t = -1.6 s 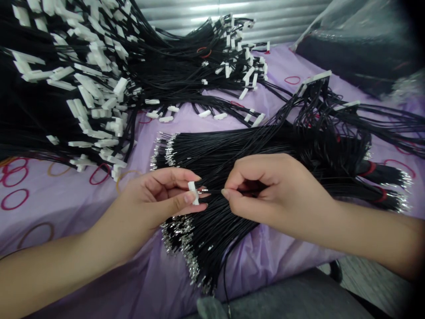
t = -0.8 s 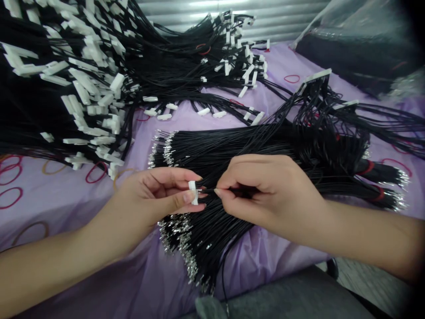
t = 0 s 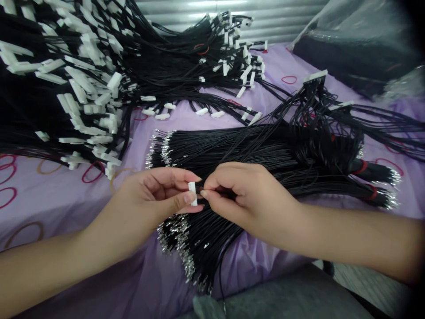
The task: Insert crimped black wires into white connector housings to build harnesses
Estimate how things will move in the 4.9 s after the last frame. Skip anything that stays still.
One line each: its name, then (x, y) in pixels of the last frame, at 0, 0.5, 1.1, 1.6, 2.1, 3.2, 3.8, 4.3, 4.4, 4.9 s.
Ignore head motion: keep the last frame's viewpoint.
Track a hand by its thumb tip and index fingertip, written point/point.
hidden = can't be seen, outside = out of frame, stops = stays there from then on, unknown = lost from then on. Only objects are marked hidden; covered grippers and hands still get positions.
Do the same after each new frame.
white connector housing with black wires: (193, 193) (186, 180) (183, 177) (186, 192) (187, 192) (189, 191) (190, 190) (190, 189) (190, 189) (192, 191)
crimped black wire: hidden hidden hidden (214, 194) (212, 192) (206, 193) (201, 193) (199, 190) (200, 191) (203, 192)
left hand: (203, 198)/(202, 178) (196, 183)/(190, 166) (196, 176)/(189, 162) (198, 191)/(197, 177) (199, 195)/(196, 178) (199, 193)/(197, 177) (200, 193)/(198, 176) stops
right hand: (206, 193)/(211, 204) (223, 196)/(212, 196) (206, 214)/(208, 221) (224, 197)/(228, 209) (225, 193)/(229, 204) (217, 195)/(218, 205) (210, 192)/(214, 203) (209, 191)/(211, 196) stops

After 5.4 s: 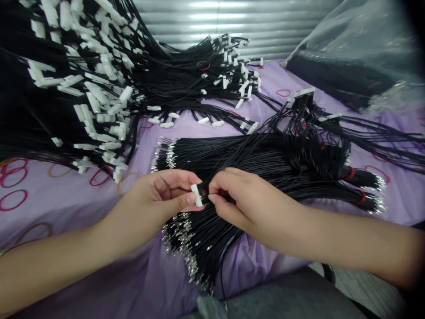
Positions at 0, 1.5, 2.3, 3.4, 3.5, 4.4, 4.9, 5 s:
white connector housing with black wires: (197, 195) (197, 195) (198, 195) (185, 188) (187, 189) (190, 189) (192, 174) (191, 178)
left hand: (208, 197)/(206, 182) (209, 196)/(205, 182) (209, 197)/(207, 182) (199, 193)/(196, 176) (199, 195)/(196, 176) (199, 190)/(197, 178) (199, 187)/(203, 155) (201, 184)/(203, 161)
right hand: (212, 197)/(213, 204) (217, 199)/(219, 207) (210, 197)/(213, 208) (214, 213)/(212, 218) (215, 212)/(212, 217) (213, 191)/(214, 201) (216, 214)/(213, 216) (209, 214)/(211, 217)

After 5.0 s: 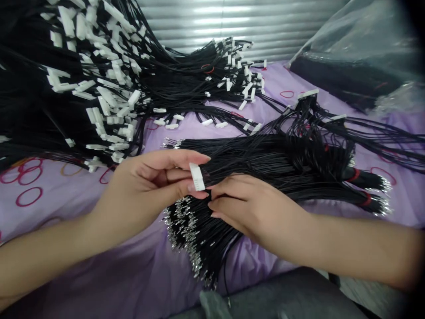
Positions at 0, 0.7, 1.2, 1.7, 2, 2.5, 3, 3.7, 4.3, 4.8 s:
white connector housing with black wires: (197, 176) (194, 188) (193, 187) (198, 190) (198, 191) (200, 192) (202, 192) (205, 187) (190, 173) (194, 183)
crimped black wire: hidden (215, 203) (218, 189) (215, 187) (216, 187) (214, 187) (212, 188) (212, 184) hidden hidden
left hand: (207, 182)/(209, 161) (206, 196)/(214, 189) (207, 192)/(208, 183) (212, 196)/(204, 192) (212, 196)/(206, 193) (213, 200)/(205, 193) (215, 198)/(210, 195) (216, 191)/(213, 186) (204, 175)/(201, 168) (208, 187)/(204, 175)
right hand: (213, 213)/(215, 216) (219, 206)/(220, 215) (222, 205)/(221, 196) (220, 190)/(224, 195) (222, 189)/(230, 198) (220, 190)/(227, 198) (216, 188)/(222, 196) (216, 182)/(220, 189) (212, 209)/(215, 217) (219, 197)/(219, 206)

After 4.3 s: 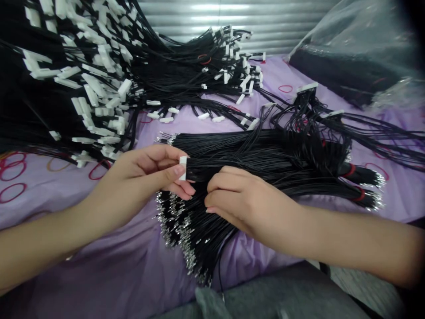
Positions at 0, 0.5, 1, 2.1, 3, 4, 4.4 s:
white connector housing with black wires: (183, 168) (186, 179) (189, 187) stops
left hand: (197, 171)/(194, 163) (201, 183)/(197, 171) (200, 192)/(203, 184) (203, 195)/(206, 192) (207, 192)/(208, 189) (205, 192)/(205, 191) (207, 193)/(207, 194)
right hand: (206, 206)/(209, 213) (213, 193)/(213, 203) (220, 189)/(227, 200) (216, 185)/(223, 196) (221, 189)/(229, 202) (220, 188)/(228, 201) (218, 186)/(226, 199)

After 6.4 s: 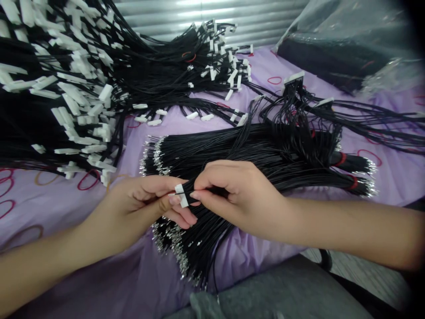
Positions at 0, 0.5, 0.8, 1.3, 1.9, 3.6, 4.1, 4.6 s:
white connector housing with black wires: (181, 196) (177, 185) (177, 186) (177, 187) (170, 176) (164, 183) (196, 123) outside
left hand: (193, 200)/(202, 202) (186, 183)/(186, 179) (187, 185)/(186, 183) (191, 188)/(187, 186) (179, 174)/(179, 168) (174, 183)/(178, 177) unknown
right hand: (194, 193)/(199, 201) (211, 187)/(206, 196) (206, 187)/(208, 199) (197, 193)/(206, 200) (193, 211)/(192, 216) (220, 185)/(216, 179) (269, 139)/(251, 133) unknown

